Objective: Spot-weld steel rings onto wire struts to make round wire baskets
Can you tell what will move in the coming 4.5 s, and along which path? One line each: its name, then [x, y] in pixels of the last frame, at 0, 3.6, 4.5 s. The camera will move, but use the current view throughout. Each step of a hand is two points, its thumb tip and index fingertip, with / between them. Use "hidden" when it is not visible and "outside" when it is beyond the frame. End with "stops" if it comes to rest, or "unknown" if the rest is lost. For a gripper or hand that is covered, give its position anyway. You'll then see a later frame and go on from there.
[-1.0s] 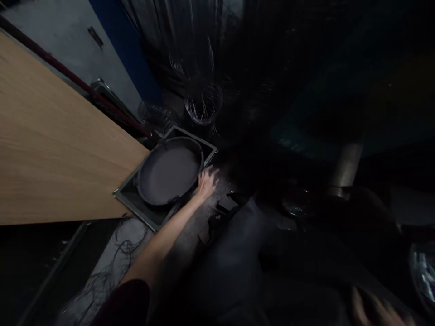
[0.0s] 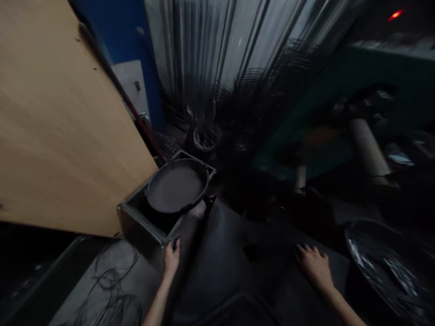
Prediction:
left hand: [179, 239]/[179, 240] [170, 245]/[166, 243] [283, 231]/[277, 221]

